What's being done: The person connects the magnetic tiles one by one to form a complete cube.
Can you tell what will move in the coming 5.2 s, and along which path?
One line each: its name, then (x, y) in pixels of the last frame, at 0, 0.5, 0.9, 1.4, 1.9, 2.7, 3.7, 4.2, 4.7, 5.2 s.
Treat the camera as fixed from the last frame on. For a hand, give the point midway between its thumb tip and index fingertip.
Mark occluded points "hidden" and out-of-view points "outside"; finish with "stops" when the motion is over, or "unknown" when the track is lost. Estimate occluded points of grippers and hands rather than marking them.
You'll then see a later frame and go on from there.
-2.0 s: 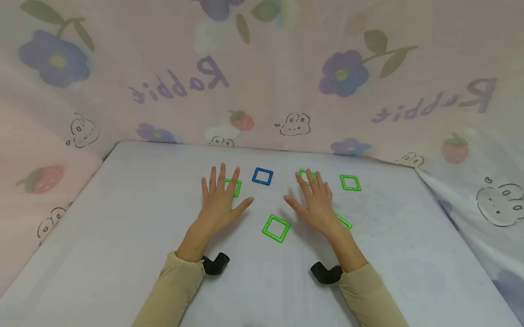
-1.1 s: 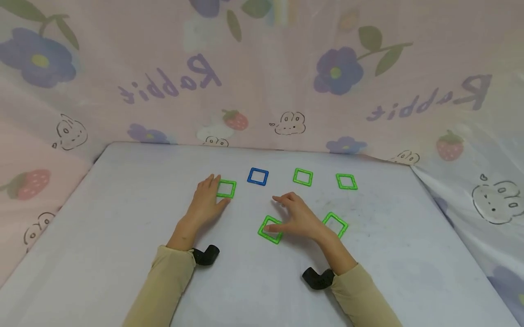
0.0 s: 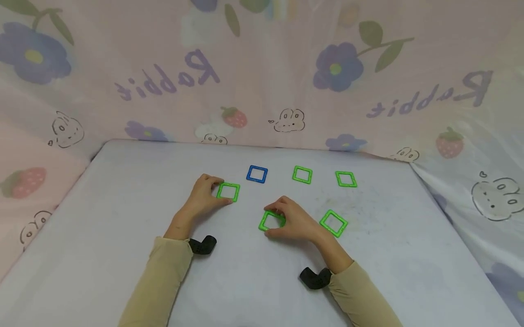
green square magnetic tile: (228, 192) (237, 200) (247, 203) (254, 204) (254, 204) (255, 205) (259, 207) stops
green square magnetic tile: (273, 223) (271, 207) (272, 202) (270, 199) (269, 199) (268, 196) (265, 193) stops
left hand: (228, 192) (239, 201) (249, 204) (255, 205) (256, 205) (251, 209) (251, 213) (253, 216) (257, 197) (259, 198)
right hand: (267, 223) (270, 206) (274, 200) (273, 198) (273, 195) (274, 191) (276, 191) (275, 190) (274, 189) (277, 185)

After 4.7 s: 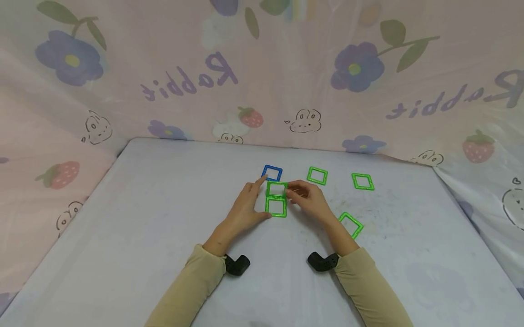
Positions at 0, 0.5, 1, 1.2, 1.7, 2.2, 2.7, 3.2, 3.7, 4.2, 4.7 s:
green square magnetic tile: (317, 176) (317, 176) (317, 176) (317, 176) (316, 175) (312, 182) (303, 189) (300, 191) (297, 192) (294, 195) (293, 198)
right hand: (289, 189) (292, 185) (308, 171) (312, 170) (314, 172) (309, 179) (300, 183) (301, 184) (301, 186) (299, 190) (297, 194)

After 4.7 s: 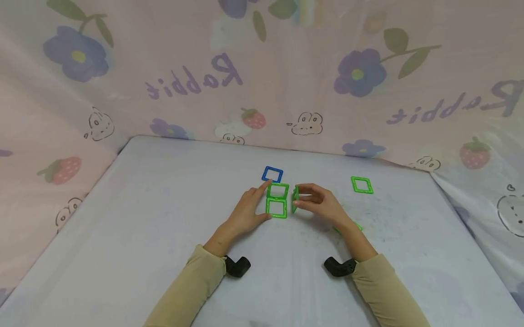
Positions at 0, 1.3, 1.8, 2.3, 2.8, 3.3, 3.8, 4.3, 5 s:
green square magnetic tile: (278, 191) (278, 193) (279, 194) (279, 193) (279, 194) (275, 198) (273, 201) stops
green square magnetic tile: (295, 199) (290, 202) (290, 202) (290, 202) (291, 201) (290, 199) (285, 195) (282, 193) (281, 193)
right hand: (299, 195) (294, 200) (293, 199) (293, 199) (296, 200) (298, 198) (298, 194) (296, 191) (294, 182)

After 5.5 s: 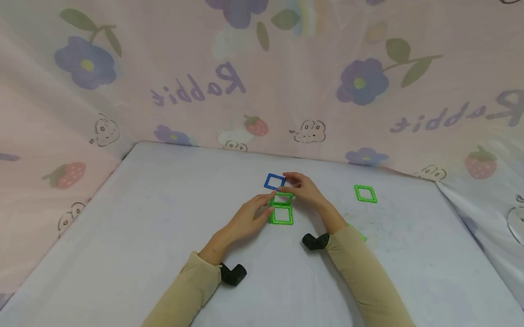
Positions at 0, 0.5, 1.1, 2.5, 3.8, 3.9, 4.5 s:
blue and orange square magnetic tile: (275, 183) (276, 183) (290, 182) (308, 196) (304, 209) (303, 209) (299, 210)
right hand: (285, 181) (282, 183) (295, 185) (310, 196) (305, 211) (304, 212) (301, 212)

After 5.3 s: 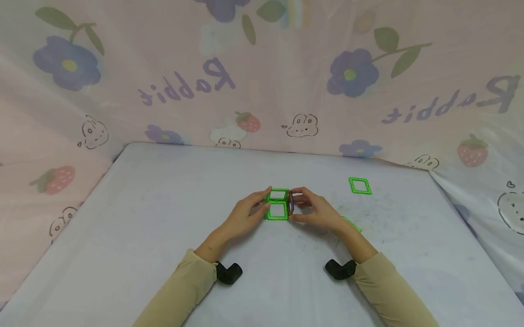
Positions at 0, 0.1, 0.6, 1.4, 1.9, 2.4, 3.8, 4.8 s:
green square magnetic tile: (267, 203) (267, 203) (267, 202) (266, 202) (265, 203) (266, 206) (273, 214) (275, 211)
green square magnetic tile: (278, 195) (278, 195) (278, 194) (278, 194) (277, 195) (274, 194) (266, 202) (264, 202)
blue and orange square magnetic tile: (291, 204) (290, 204) (290, 203) (290, 203) (289, 203) (288, 201) (279, 194) (275, 193)

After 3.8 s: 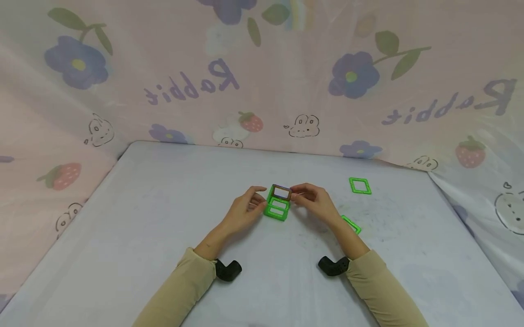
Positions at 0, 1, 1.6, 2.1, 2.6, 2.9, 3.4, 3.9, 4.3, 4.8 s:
right hand: (294, 194) (290, 196) (296, 199) (311, 205) (317, 208) (320, 208) (328, 212) (334, 218) (338, 222) (341, 224)

